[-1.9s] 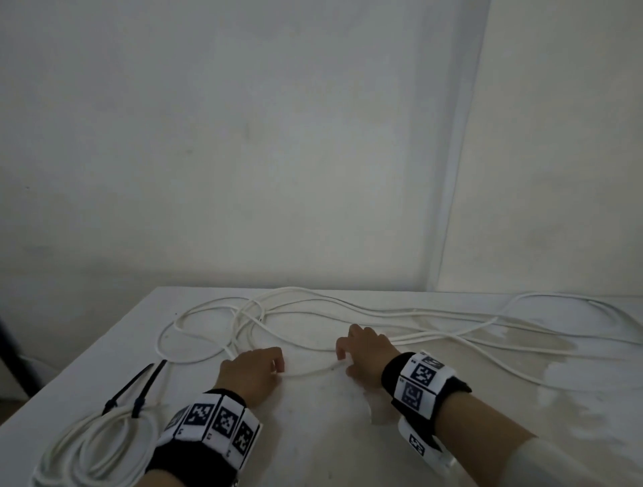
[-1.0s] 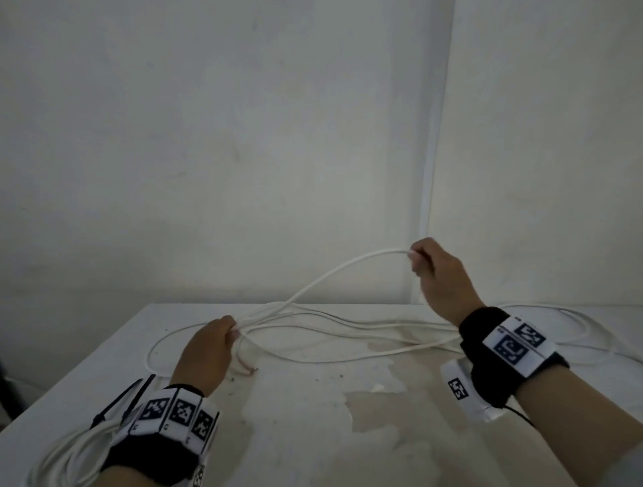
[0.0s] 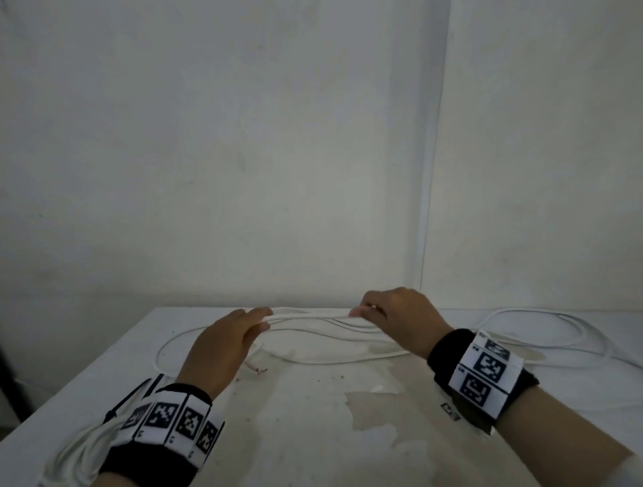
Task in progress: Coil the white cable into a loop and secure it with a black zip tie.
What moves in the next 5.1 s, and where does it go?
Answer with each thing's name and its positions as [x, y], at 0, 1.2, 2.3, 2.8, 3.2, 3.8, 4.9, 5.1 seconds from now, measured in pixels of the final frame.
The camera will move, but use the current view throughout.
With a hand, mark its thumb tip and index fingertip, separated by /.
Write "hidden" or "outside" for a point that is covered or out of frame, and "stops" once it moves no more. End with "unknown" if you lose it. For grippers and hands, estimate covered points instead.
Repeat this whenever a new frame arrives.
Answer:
long white cable: [337, 316] [370, 303] [368, 337] [357, 372] [361, 378] [359, 377] [385, 368] [387, 370]
left hand: [262, 320]/[271, 309] [293, 320]/[305, 320] [271, 335]/[281, 348] [341, 340]/[360, 358] [357, 341]/[366, 355] [348, 332]/[364, 346] [320, 331]/[342, 348] [337, 350]/[352, 353]
right hand: [347, 306]/[360, 306] [407, 318]/[403, 311] [433, 347]/[437, 350] [354, 327]/[371, 339] [362, 319]/[362, 318] [377, 318]/[364, 326] [390, 319]/[395, 340] [398, 323]/[402, 345]

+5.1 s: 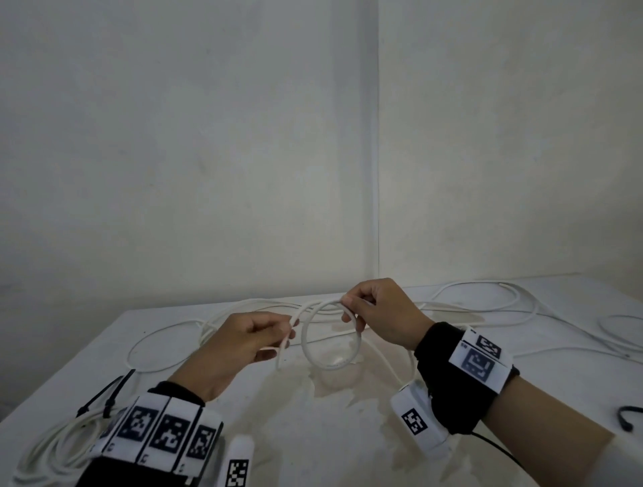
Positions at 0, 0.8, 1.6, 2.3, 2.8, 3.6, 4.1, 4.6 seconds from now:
long white cable: [331, 335] [319, 337] [346, 337] [354, 328] [299, 304] [278, 307] [303, 342] [306, 352]
left hand: [286, 323]/[299, 324] [307, 330]/[295, 333] [317, 308]/[332, 347] [322, 303]/[336, 324] [259, 289]/[272, 305] [254, 292]/[270, 312] [300, 314]/[314, 340] [293, 324]/[307, 351]
right hand: [341, 295]/[343, 313] [335, 299]/[339, 318] [364, 299]/[368, 315] [372, 291]/[373, 305] [394, 298]/[395, 301] [338, 355]/[328, 353] [300, 346]/[298, 344] [330, 294]/[327, 304]

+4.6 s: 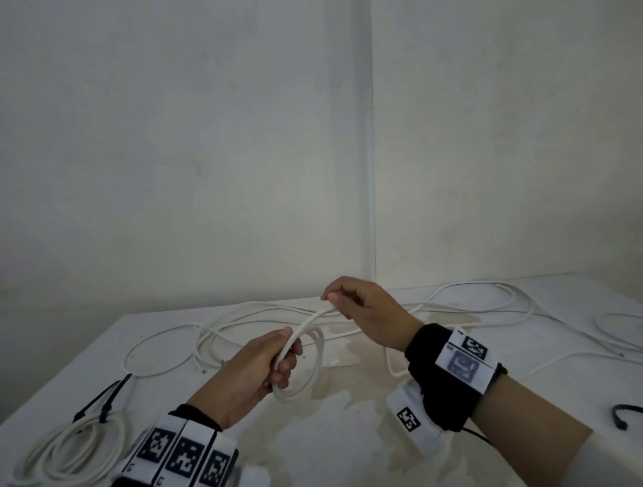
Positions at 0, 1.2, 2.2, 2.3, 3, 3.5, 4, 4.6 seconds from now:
long white cable: [301, 354] [314, 342] [323, 356] [321, 356] [337, 349] [260, 323] [257, 315] [324, 321]
left hand: [289, 326]/[303, 353] [283, 324]/[297, 347] [294, 320]/[305, 344] [294, 322]/[304, 344] [306, 313]/[314, 344] [219, 303]/[224, 325] [224, 295]/[236, 318] [308, 320]/[322, 345]
right hand: [325, 296]/[323, 306] [316, 299]/[314, 324] [327, 311]/[326, 333] [326, 310]/[322, 333] [331, 300]/[337, 326] [367, 329]/[363, 330] [369, 366]/[353, 361] [315, 345]/[315, 349]

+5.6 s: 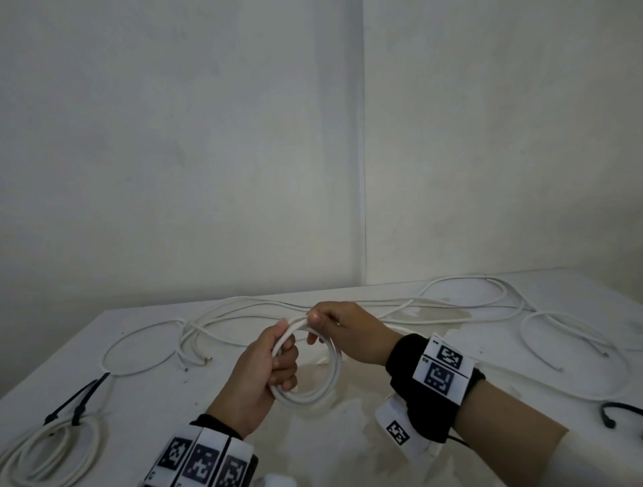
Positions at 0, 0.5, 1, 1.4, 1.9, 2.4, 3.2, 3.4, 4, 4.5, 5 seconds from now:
long white cable: [306, 362] [318, 373] [326, 362] [321, 350] [301, 340] [280, 351] [276, 328] [283, 325] [299, 343] [302, 367] [300, 368]
left hand: [288, 320]/[288, 348] [306, 324]/[305, 356] [304, 319]/[314, 350] [299, 313]/[309, 344] [270, 306]/[282, 338] [249, 312]/[258, 347] [238, 288]/[250, 322] [244, 287]/[260, 320] [255, 326]/[280, 356] [271, 316]/[289, 353] [272, 330]/[278, 360]
right hand: [305, 312]/[309, 338] [310, 314]/[318, 328] [333, 318]/[328, 322] [412, 329]/[419, 344] [360, 318]/[362, 323] [318, 316]/[331, 268] [302, 299]/[287, 312] [310, 293]/[299, 311] [310, 306]/[318, 326] [301, 318]/[308, 331] [298, 320]/[308, 334]

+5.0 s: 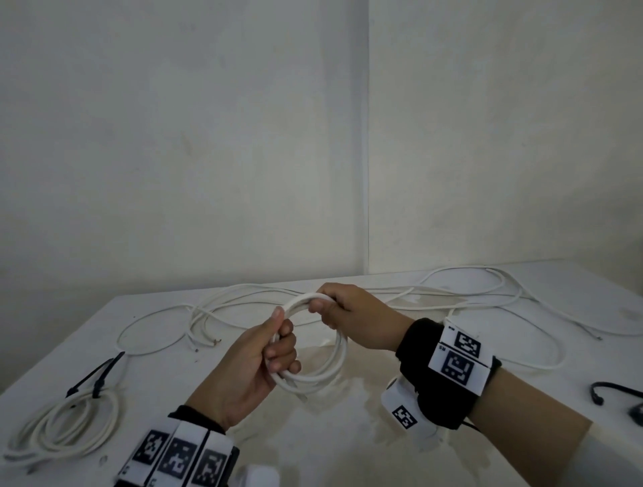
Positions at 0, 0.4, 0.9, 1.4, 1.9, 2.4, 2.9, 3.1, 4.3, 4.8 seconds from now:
long white cable: [308, 342] [310, 371] [303, 343] [317, 329] [313, 317] [302, 317] [240, 305] [255, 306] [299, 348] [305, 341]
left hand: [283, 306]/[289, 334] [296, 323]/[286, 351] [269, 299]/[283, 335] [285, 305]/[300, 325] [273, 286]/[295, 309] [261, 286]/[280, 303] [197, 283]/[217, 295] [225, 283]/[244, 298] [268, 307]/[279, 329] [275, 303]/[282, 330]
right hand: [306, 299]/[314, 314] [315, 283]/[328, 294] [312, 313]/[320, 324] [319, 295]/[329, 308] [324, 285]/[331, 299] [327, 288]/[323, 303] [339, 349]/[331, 350] [308, 357]/[305, 361] [314, 291]/[302, 326] [316, 308]/[316, 325]

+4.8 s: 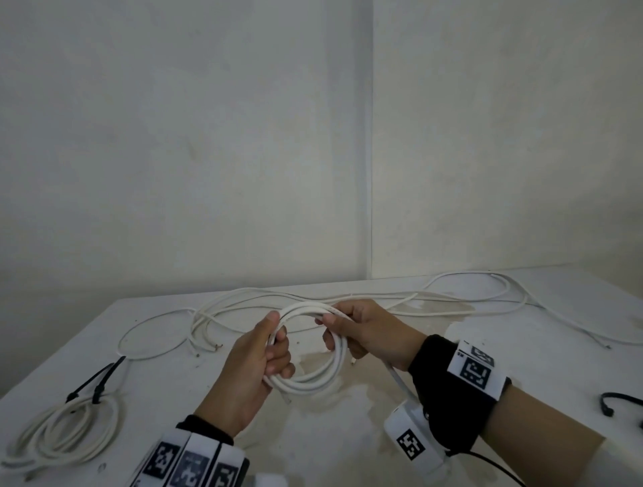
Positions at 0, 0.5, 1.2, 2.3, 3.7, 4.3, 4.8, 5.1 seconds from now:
long white cable: [306, 348] [258, 327] [269, 324] [319, 355] [272, 320] [312, 332] [338, 420] [342, 422]
left hand: [276, 309]/[284, 337] [219, 297]/[225, 320] [239, 294]/[247, 315] [290, 306]/[294, 342] [237, 292]/[243, 316] [310, 323]/[308, 346] [310, 312]/[333, 386] [314, 311]/[334, 386]
right hand: [318, 315]/[317, 332] [365, 316]/[354, 314] [316, 377]/[312, 390] [331, 302]/[334, 315] [356, 345]/[343, 336] [320, 394]/[312, 393] [314, 355]/[318, 350] [320, 351]/[320, 353]

